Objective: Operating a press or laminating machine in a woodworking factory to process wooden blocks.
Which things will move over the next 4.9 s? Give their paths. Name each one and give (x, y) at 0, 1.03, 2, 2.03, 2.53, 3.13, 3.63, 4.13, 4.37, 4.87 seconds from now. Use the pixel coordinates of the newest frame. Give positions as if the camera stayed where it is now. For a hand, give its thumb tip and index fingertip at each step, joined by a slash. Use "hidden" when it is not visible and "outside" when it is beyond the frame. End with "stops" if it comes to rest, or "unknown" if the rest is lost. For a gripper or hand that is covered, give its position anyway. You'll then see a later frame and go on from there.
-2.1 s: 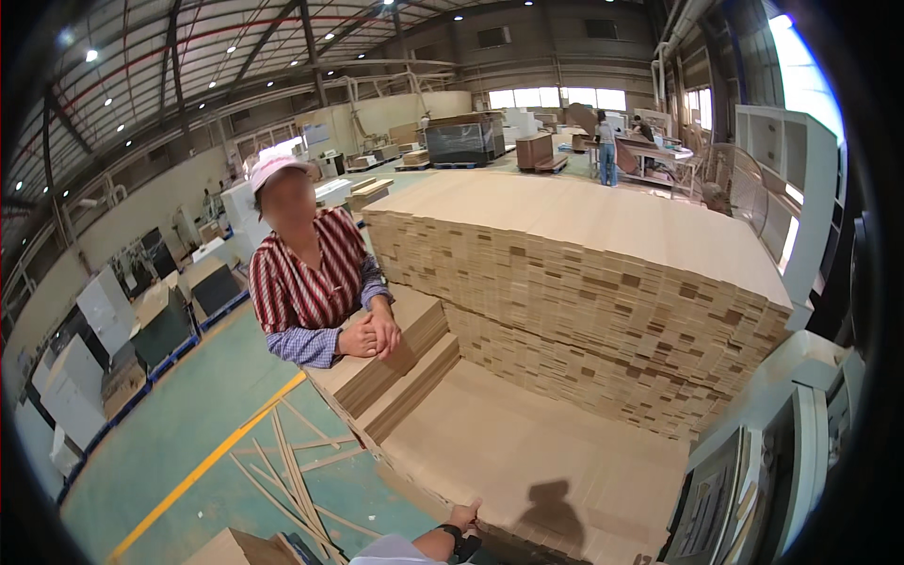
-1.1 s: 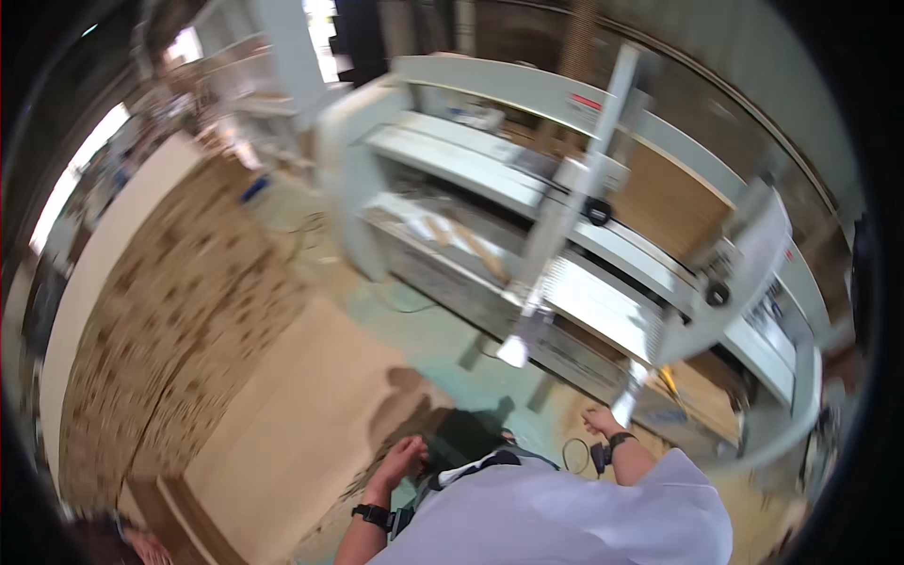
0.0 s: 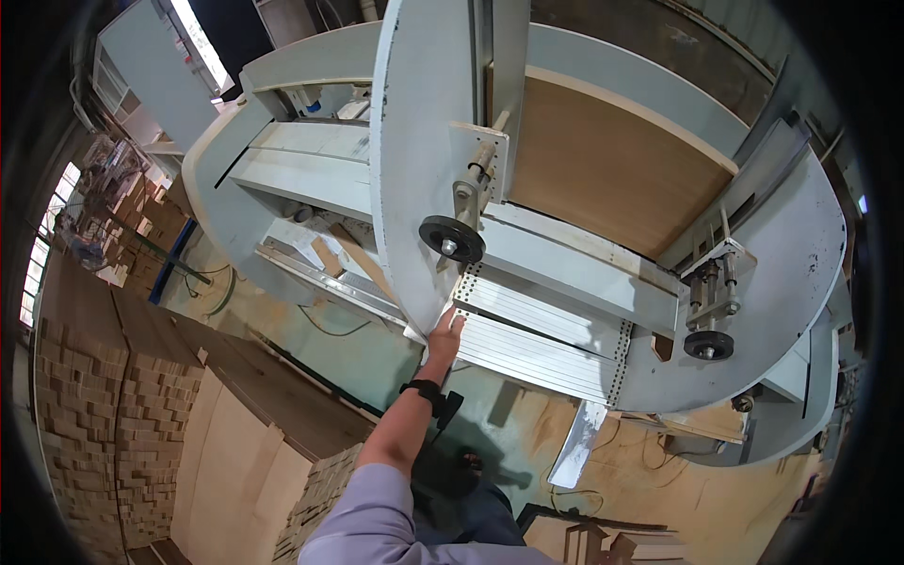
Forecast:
bundle of wooden strips: (534, 355) (466, 449) (383, 369) (377, 370) (179, 462) outside outside outside outside outside
left hand: (463, 321)/(454, 309) (455, 465)/(485, 466) outside outside (237, 557)/(220, 532) outside outside outside outside outside
right hand: (597, 541)/(595, 539) (518, 452)/(516, 453) (428, 403)/(433, 365) (424, 410)/(431, 368) (245, 521)/(247, 453) outside outside outside outside outside

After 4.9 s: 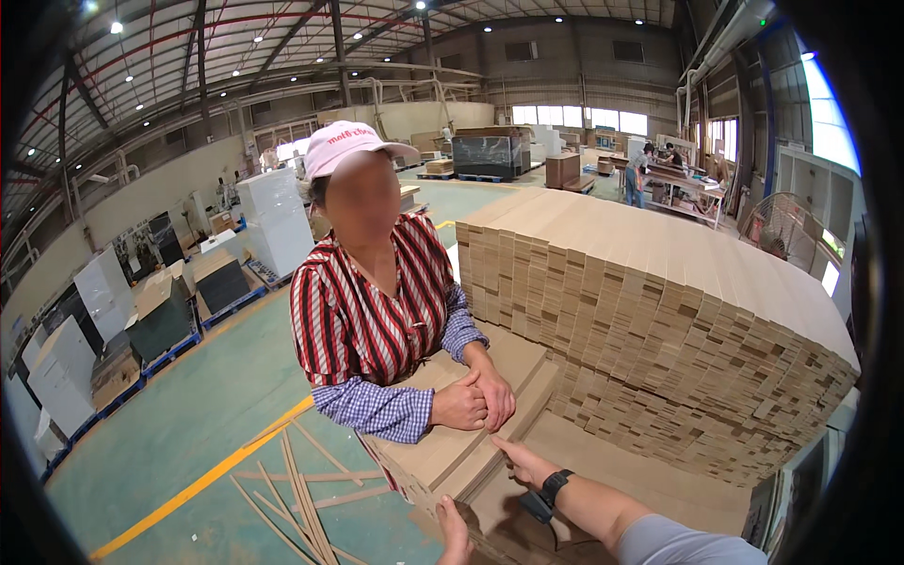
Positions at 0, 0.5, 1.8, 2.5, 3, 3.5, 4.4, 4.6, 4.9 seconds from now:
left hand: (445, 498)/(443, 501) (426, 521)/(434, 520) unknown
right hand: (494, 440)/(501, 449) (709, 410)/(710, 393) (813, 350)/(825, 336) stops

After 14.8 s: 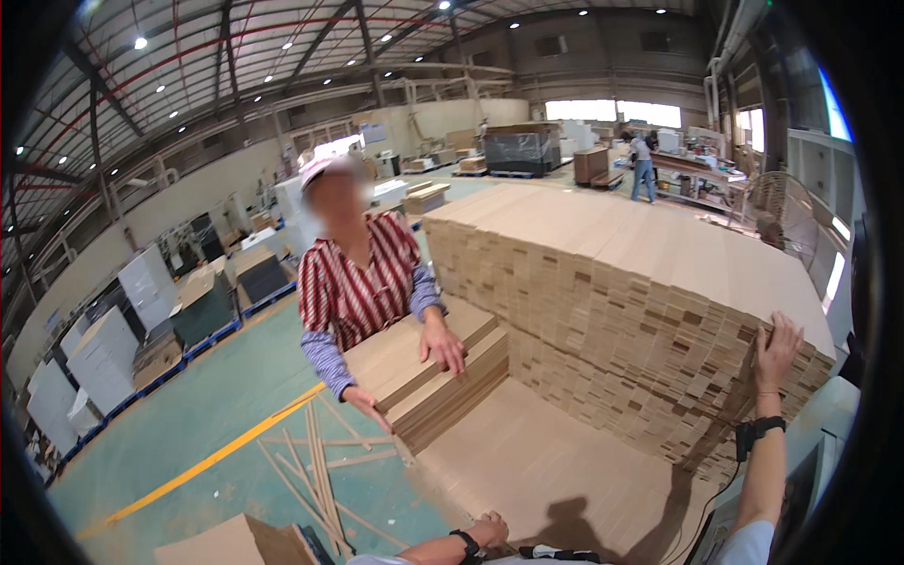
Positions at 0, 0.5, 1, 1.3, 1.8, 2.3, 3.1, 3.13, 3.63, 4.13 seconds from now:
left hand: (493, 542)/(498, 532) (494, 549)/(495, 540) outside/(586, 559) outside unknown
right hand: (766, 328)/(778, 313) (729, 385)/(753, 357) unknown

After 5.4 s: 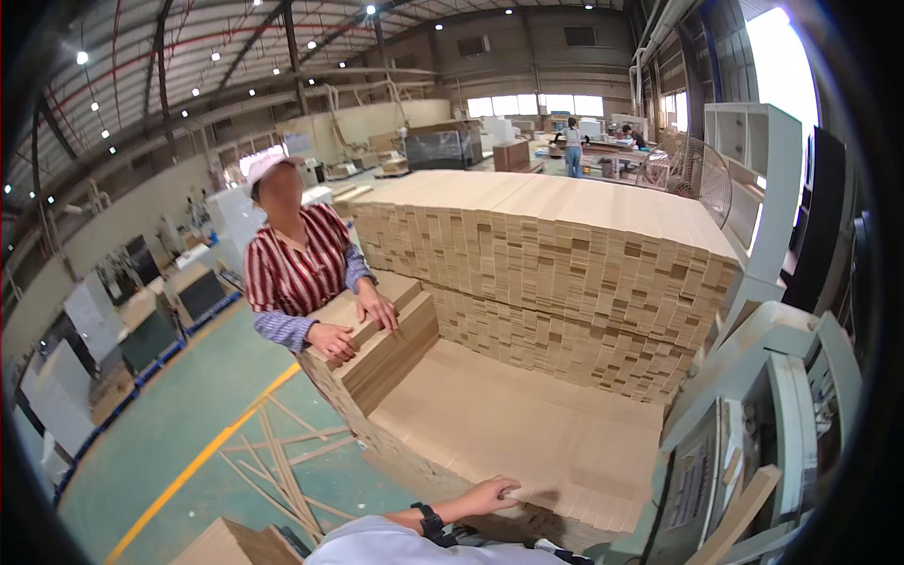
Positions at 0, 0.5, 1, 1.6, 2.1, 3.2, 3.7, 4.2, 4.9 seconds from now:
bundle of wooden strips: (732, 524) (533, 405) (416, 401) (406, 385) (391, 410) (405, 387) (420, 397) (413, 376) (410, 373)
left hand: (514, 503)/(515, 484) (460, 479)/(461, 446) (382, 457)/(377, 456) (370, 428)/(363, 434) (339, 442)/(336, 446) (357, 422)/(343, 429) (369, 434)/(357, 441) (366, 416)/(370, 421) (373, 418)/(374, 425)
right hand: (678, 564)/(712, 560) (528, 425)/(528, 420) (414, 403)/(413, 411) (405, 382)/(409, 394) (380, 398)/(397, 408) (401, 378)/(420, 395) (418, 384)/(428, 391) (406, 374)/(422, 381) (405, 382)/(411, 388)

